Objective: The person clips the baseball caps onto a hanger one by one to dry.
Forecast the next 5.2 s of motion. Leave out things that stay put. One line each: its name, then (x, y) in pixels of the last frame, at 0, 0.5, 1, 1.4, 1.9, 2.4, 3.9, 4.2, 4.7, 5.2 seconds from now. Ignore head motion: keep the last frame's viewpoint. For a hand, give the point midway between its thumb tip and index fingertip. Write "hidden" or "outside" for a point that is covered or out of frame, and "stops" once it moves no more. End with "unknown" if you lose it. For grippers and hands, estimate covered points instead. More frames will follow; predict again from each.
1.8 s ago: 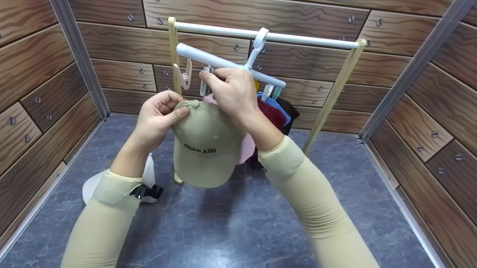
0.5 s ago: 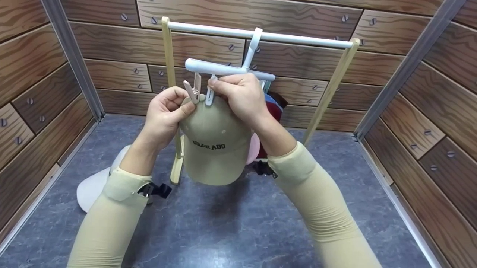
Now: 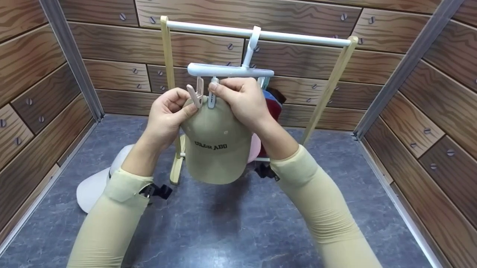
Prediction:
left hand: (205, 108) (207, 111) (205, 110) (205, 113) (202, 119) (199, 129) (182, 141) (171, 139) (166, 142) (161, 141)
right hand: (222, 98) (222, 98) (226, 108) (229, 116) (233, 126) (239, 135) (224, 167) (214, 173) (193, 181) (178, 181)

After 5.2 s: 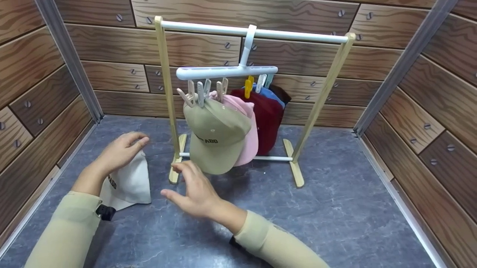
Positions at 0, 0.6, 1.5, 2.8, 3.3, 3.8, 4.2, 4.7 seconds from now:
white baseball cap: (128, 182) (128, 182) (128, 182) (132, 186) (138, 185) (142, 185) (145, 182) (151, 176)
left hand: (160, 141) (157, 141) (160, 147) (153, 150) (150, 148) (146, 149) (146, 147) (145, 140)
right hand: (177, 180) (168, 176) (157, 176) (158, 178) (164, 167) (164, 164) (164, 162) (164, 155)

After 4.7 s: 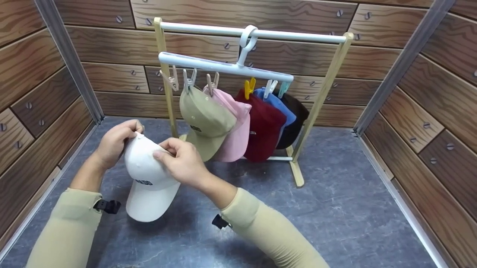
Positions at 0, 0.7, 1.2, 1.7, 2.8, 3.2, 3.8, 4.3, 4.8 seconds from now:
white baseball cap: (151, 176) (164, 166) (169, 160) (171, 153) (176, 139) (177, 136) (179, 137) stops
left hand: (145, 140) (154, 130) (160, 122) (162, 115) (165, 100) (165, 98) (166, 99) (164, 102) (164, 104)
right hand: (164, 155) (180, 145) (186, 138) (190, 132) (194, 117) (194, 114) (192, 108) (183, 90) (180, 86)

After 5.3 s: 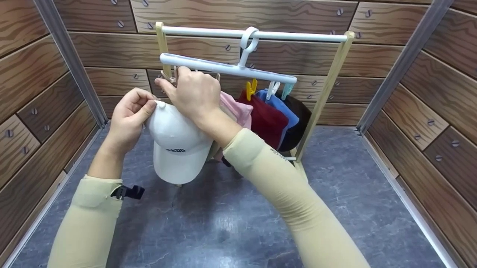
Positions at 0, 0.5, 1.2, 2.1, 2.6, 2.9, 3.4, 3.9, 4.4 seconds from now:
white baseball cap: (180, 144) (180, 144) (184, 145) (187, 144) (189, 143) (190, 143) (191, 142) (190, 146) (203, 149)
pale blue clip hanger: (229, 69) (229, 69) (229, 70) (228, 71) (230, 71) (230, 72) (232, 72) (233, 74) (238, 76)
left hand: (166, 107) (166, 107) (170, 108) (172, 107) (174, 105) (175, 103) (175, 103) (173, 101) (177, 108)
right hand: (178, 89) (181, 86) (185, 93) (186, 93) (187, 94) (188, 95) (186, 96) (188, 102) (201, 113)

